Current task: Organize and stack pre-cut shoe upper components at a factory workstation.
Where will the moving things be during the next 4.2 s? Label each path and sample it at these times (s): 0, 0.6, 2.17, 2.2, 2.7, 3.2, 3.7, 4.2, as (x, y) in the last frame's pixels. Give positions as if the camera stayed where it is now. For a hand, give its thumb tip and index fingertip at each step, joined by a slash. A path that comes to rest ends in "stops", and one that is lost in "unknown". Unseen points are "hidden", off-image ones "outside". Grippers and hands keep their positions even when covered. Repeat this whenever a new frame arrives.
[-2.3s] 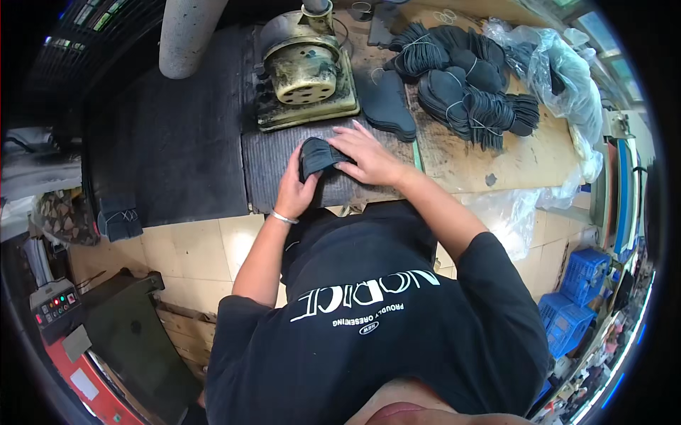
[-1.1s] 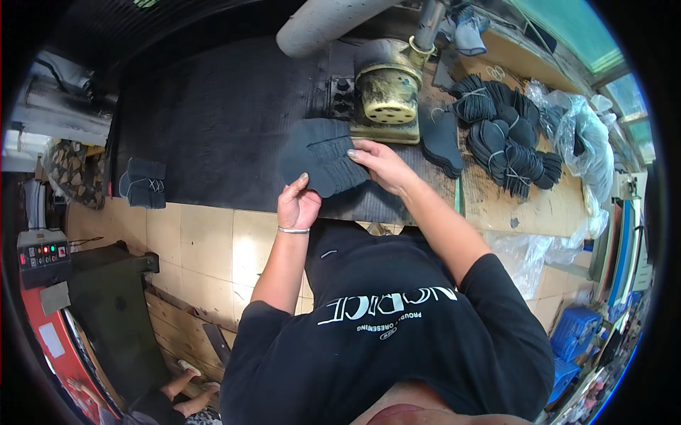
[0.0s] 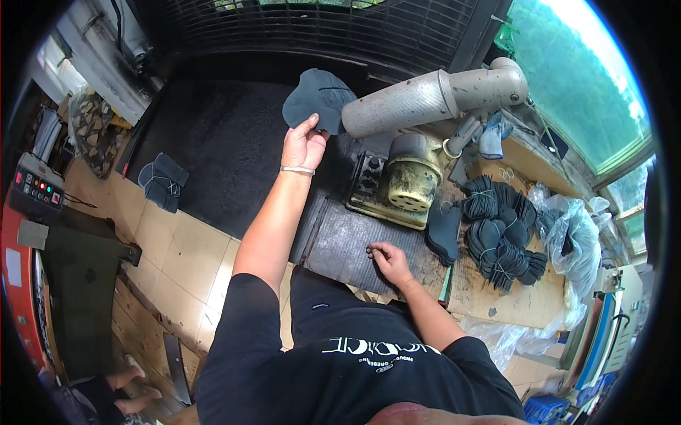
stack of dark gray shoe upper pieces: (317, 102) (326, 115) (338, 160) (337, 158) (327, 130) (316, 105) (314, 107) (328, 133)
left hand: (315, 117)/(310, 105) (325, 129)/(323, 114) (326, 175)/(326, 156) (325, 173)/(326, 155) (320, 146)/(318, 129) (313, 122)/(309, 108) (310, 125)/(305, 111) (319, 151)/(317, 132)

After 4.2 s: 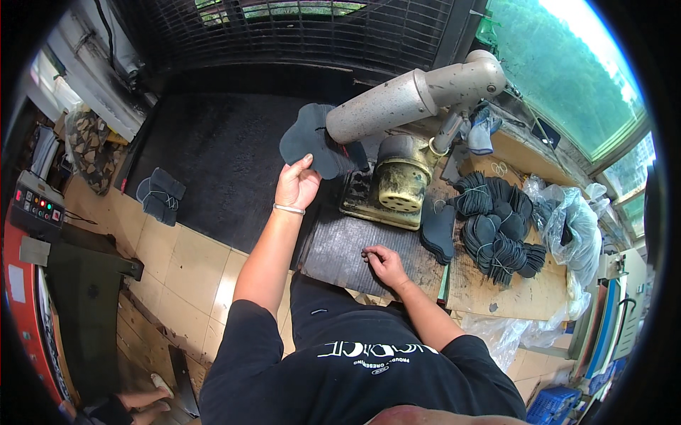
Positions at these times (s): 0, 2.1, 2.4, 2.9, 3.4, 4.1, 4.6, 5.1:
stack of dark gray shoe upper pieces: (316, 140) (296, 120) (305, 137) (306, 160) (301, 158) (292, 118) (289, 125) (299, 149)
left hand: (308, 158)/(306, 140) (288, 139)/(286, 134) (293, 153)/(287, 151) (287, 178)/(289, 168) (278, 177)/(281, 162) (281, 136)/(274, 140) (273, 145)/(279, 132) (275, 169)/(281, 161)

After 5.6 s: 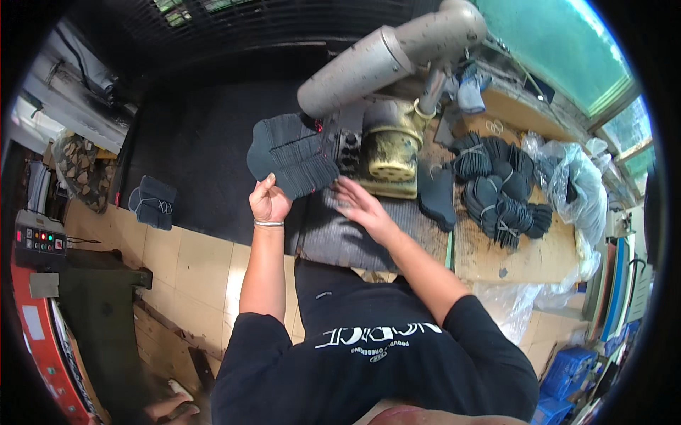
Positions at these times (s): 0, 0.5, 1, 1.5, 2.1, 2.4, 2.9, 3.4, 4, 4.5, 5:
stack of dark gray shoe upper pieces: (289, 155) (278, 148) (259, 106) (271, 117) (284, 145) (282, 142) (289, 151) (291, 152) (270, 105) (276, 107) (277, 100)
left hand: (268, 179)/(275, 162) (270, 167)/(264, 150) (249, 126)/(250, 115) (255, 141)/(259, 129) (264, 169)/(273, 151) (265, 166)/(266, 153) (273, 176)/(273, 156) (276, 174)/(276, 157) (257, 122)/(262, 110) (259, 126)/(265, 115) (269, 115)/(271, 106)
right hand: (346, 212)/(341, 180) (305, 189)/(302, 153) (286, 148)/(287, 108) (300, 166)/(302, 130) (336, 140)/(309, 129) (320, 136)/(298, 123) (334, 142)/(308, 131) (337, 145)/(312, 132) (334, 96)/(309, 87) (348, 99)/(314, 92) (359, 119)/(326, 115)

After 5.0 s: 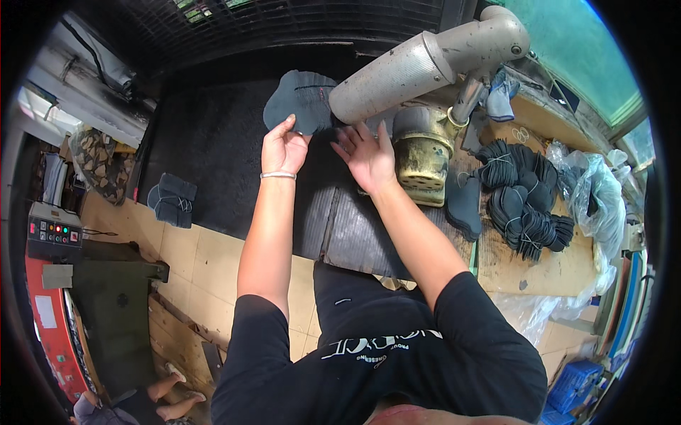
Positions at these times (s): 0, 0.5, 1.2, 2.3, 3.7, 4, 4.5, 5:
stack of dark gray shoe upper pieces: (299, 103) (301, 107) (316, 131) (329, 133) (336, 222) (303, 210) (284, 214) (284, 214)
left hand: (291, 119)/(293, 109) (295, 124)/(295, 115) (303, 146)/(299, 135) (317, 147)/(315, 129) (322, 228)/(327, 221) (290, 216)/(289, 210) (306, 213)/(291, 198) (441, 219)/(438, 214)
right hand: (384, 124)/(350, 119) (393, 215)/(380, 218) (390, 218)/(379, 222) (387, 219)/(377, 223) (346, 229)/(343, 217) (351, 236)/(351, 213) (466, 208)/(476, 210) (457, 210)/(465, 209)

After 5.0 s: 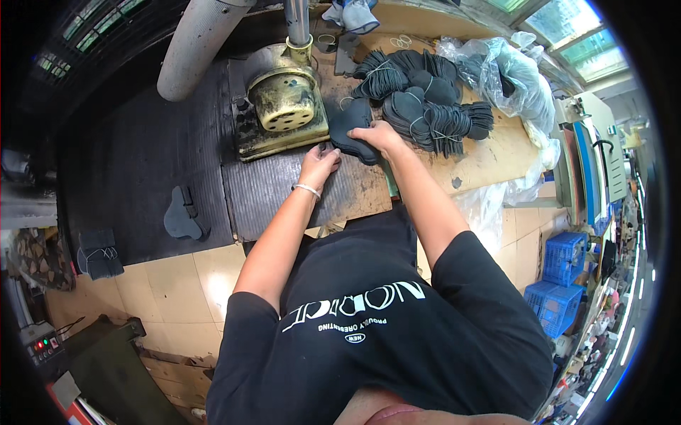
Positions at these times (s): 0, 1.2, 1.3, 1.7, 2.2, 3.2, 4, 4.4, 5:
stack of dark gray shoe upper pieces: (352, 130) (308, 161) (307, 157) (309, 169) (305, 167) (295, 190) (259, 191) (173, 154) (144, 94)
left hand: (338, 150)/(336, 147) (318, 178)/(280, 141) (320, 176)/(283, 143) (316, 181)/(294, 150) (305, 185)/(284, 153) (272, 202)/(282, 189) (248, 213)/(252, 199) (172, 172)/(168, 160) (149, 105)/(144, 99)
right hand: (353, 135)/(363, 131) (318, 172)/(326, 125) (304, 187)/(307, 141) (330, 176)/(320, 139) (321, 181)/(313, 144) (309, 188)/(299, 184) (279, 178)/(267, 171) (303, 187)/(298, 182) (303, 187)/(298, 185)

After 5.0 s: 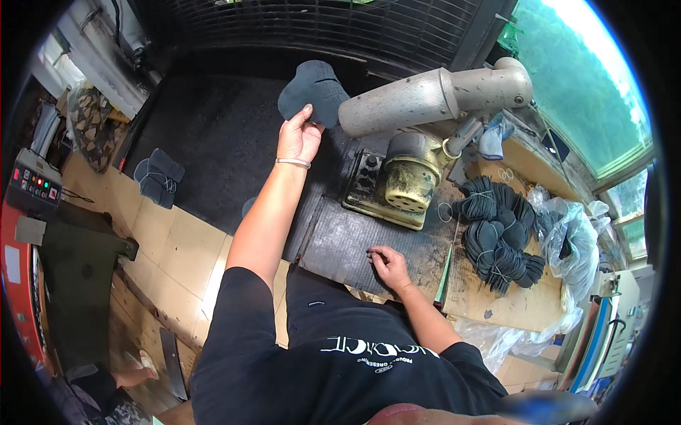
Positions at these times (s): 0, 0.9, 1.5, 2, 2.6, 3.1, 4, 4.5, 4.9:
stack of dark gray shoe upper pieces: (312, 95) (319, 110) (328, 128) (331, 145) (330, 161) (327, 146) (316, 106) (309, 97) (314, 113)
left hand: (310, 107)/(307, 97) (319, 123)/(317, 112) (325, 140)/(326, 131) (324, 156)/(325, 146) (319, 173)/(322, 156) (313, 160)/(311, 151) (311, 119)/(311, 107) (303, 112)/(301, 103) (307, 128)/(306, 119)

